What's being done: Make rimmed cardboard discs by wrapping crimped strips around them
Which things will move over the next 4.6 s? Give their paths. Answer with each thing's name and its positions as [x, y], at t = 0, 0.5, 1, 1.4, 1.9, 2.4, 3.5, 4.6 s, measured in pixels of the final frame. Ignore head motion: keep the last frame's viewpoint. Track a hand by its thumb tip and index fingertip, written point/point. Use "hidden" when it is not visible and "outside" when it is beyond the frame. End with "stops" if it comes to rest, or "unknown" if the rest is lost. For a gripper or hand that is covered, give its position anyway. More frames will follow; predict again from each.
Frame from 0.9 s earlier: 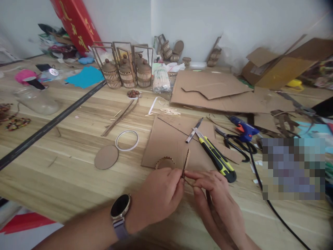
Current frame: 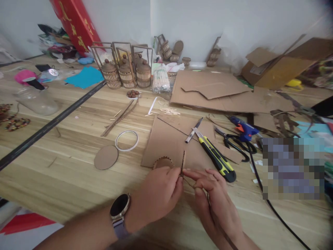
crimped corrugated cardboard strip: [166, 158] [166, 158] [165, 157] [164, 157] [163, 155] [164, 157] [162, 156] [161, 154]
flat brown paper liner strip: [214, 217] [217, 219] [215, 223] [217, 223] [218, 224] [214, 222] [216, 220] [213, 219]
left hand: [180, 176]/[181, 182] [181, 175]/[181, 183] [177, 177]/[180, 180] [180, 174]/[182, 179] [176, 175]/[180, 178] [180, 174]/[183, 177] [179, 175]/[180, 177] [173, 176]/[178, 170]
right hand: [199, 184]/[193, 191] [200, 185]/[195, 193] [197, 187]/[192, 192] [200, 188]/[194, 194] [201, 190]/[193, 190] [192, 190]/[185, 173] [197, 186]/[189, 191] [192, 188]/[186, 193]

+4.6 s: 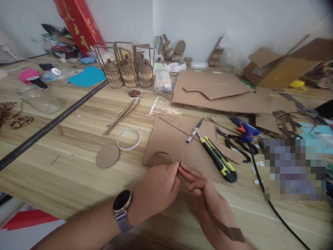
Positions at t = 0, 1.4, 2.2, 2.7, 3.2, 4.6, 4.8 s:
crimped corrugated cardboard strip: [162, 153] [163, 151] [163, 152] [163, 148] [162, 146] [163, 149] [163, 149]
flat brown paper liner strip: [214, 218] [219, 218] [216, 205] [216, 207] [240, 220] hidden hidden
left hand: [174, 175]/[179, 169] [180, 174]/[185, 167] [179, 173]/[183, 172] [177, 171]/[184, 169] [177, 164]/[180, 163] [179, 173]/[183, 168] [182, 176]/[188, 174]
right hand: [194, 187]/[187, 192] [190, 187]/[184, 181] [195, 188]/[186, 185] [194, 191]/[187, 190] [209, 191]/[203, 207] unknown

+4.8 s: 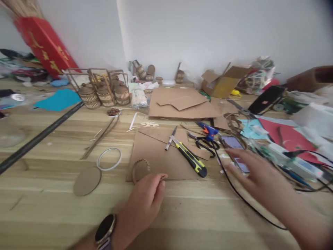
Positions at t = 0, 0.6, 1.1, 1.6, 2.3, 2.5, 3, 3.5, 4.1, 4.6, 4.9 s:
crimped corrugated cardboard strip: [143, 160] [179, 184] [151, 153] [158, 136] [175, 186] [172, 185] [166, 176] [173, 184] [186, 174] stops
white double-sided tape roll: [109, 159] [109, 159] [109, 159] [109, 159] [109, 159] [109, 159] [109, 159] [111, 156] [175, 178] [181, 181] [181, 185]
rectangular cardboard work sheet: [161, 155] [161, 155] [162, 156] [163, 144] [160, 141] stops
yellow and black utility knife: [190, 157] [190, 157] [190, 158] [187, 146] [186, 142] stops
left hand: [161, 181]/[167, 179] [158, 197]/[155, 204] [146, 181]/[144, 183] [149, 163]/[146, 166] [157, 188]/[157, 192] [147, 187]/[152, 183] [149, 179]/[148, 178] [121, 163]/[119, 163] [167, 183]/[164, 186] [162, 171]/[165, 183] [170, 179]/[170, 195]
right hand: [226, 163]/[225, 153] [205, 166]/[208, 174] [198, 178]/[200, 169] [195, 158]/[196, 155] [188, 178]/[181, 184] [186, 184]/[181, 176] [179, 176]/[174, 172] [180, 177]/[174, 173] [197, 182]/[187, 167] [203, 176]/[196, 192] [195, 177]/[195, 195]

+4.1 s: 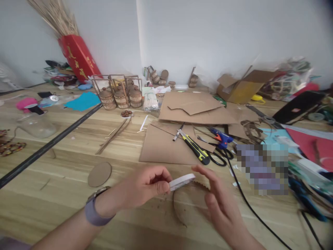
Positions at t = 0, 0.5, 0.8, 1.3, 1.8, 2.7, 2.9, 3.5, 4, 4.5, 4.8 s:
crimped corrugated cardboard strip: [178, 190] [178, 190] [178, 190] [178, 190] [178, 190] [178, 190] [178, 190] [178, 190] [178, 190] [178, 190] [192, 182]
white double-sided tape roll: [181, 183] [188, 186] [187, 189] [184, 181] [181, 190] [184, 182] [182, 183] [186, 198] [186, 187] [209, 179] [223, 211]
left hand: [172, 185]/[169, 189] [168, 173]/[171, 186] [176, 183]/[175, 200] [170, 172]/[173, 186] [172, 190]/[177, 180] [188, 206]/[183, 199] [180, 203]/[180, 200] [174, 198]/[178, 199] [176, 194]/[182, 194] [178, 202]/[183, 196] [176, 224]/[177, 226]
right hand: [204, 190]/[195, 173] [211, 185]/[203, 201] [203, 184]/[201, 204] [202, 185]/[189, 190] [189, 204]/[178, 203] [186, 200]/[181, 199] [185, 199]/[179, 201] [196, 204]/[184, 197] [191, 202]/[184, 196] [214, 187]/[212, 186] [230, 183]/[228, 191]

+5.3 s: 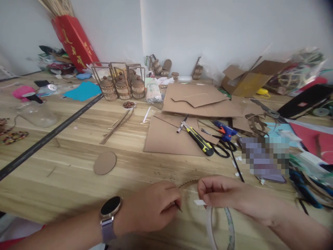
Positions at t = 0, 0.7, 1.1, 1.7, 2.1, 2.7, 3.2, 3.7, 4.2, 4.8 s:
crimped corrugated cardboard strip: [190, 182] [184, 187] [182, 185] [175, 183] [184, 179] [213, 182] stops
white double-sided tape roll: [220, 226] [207, 206] [206, 203] [202, 202] [190, 200] [186, 202] stops
left hand: [172, 208]/[179, 213] [164, 201]/[170, 209] [170, 200]/[171, 202] [162, 181]/[168, 185] [158, 184]/[167, 181] [157, 186]/[164, 182] [158, 185]/[162, 186] [159, 185]/[162, 189] [160, 186]/[163, 188] [163, 186]/[165, 191]
right hand: [198, 199]/[203, 201] [191, 191]/[196, 191] [191, 189]/[197, 188] [185, 184]/[191, 187] [176, 179]/[178, 184] [172, 181]/[172, 186] stops

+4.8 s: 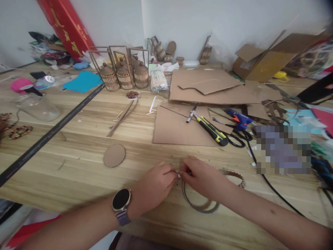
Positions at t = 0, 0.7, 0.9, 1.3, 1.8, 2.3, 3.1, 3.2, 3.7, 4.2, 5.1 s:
crimped corrugated cardboard strip: [230, 173] [231, 173] [183, 171] [191, 173] [194, 173] [194, 173] [194, 173] [195, 173] [203, 177] [193, 177] [200, 177]
white double-sided tape roll: [201, 193] [201, 192] [201, 193] [229, 193] [230, 192] [231, 193] [230, 194] [230, 194] [228, 193] [224, 194] [242, 198]
left hand: [177, 177]/[178, 182] [178, 179]/[178, 183] [178, 179]/[178, 182] [177, 179]/[177, 182] [177, 179]/[179, 181] [177, 182]/[180, 179] [177, 181]/[180, 180] [178, 180]/[180, 181] [195, 182]/[196, 183] [182, 187]/[187, 185] [181, 186]/[185, 184]
right hand: [185, 171]/[184, 175] [184, 170]/[184, 176] [188, 168]/[185, 175] [202, 174]/[209, 181] [205, 172]/[211, 178] [206, 172]/[211, 177] [206, 172]/[210, 177] [206, 172]/[210, 177] [207, 172]/[210, 178] [202, 175]/[213, 186] [213, 178]/[221, 183]

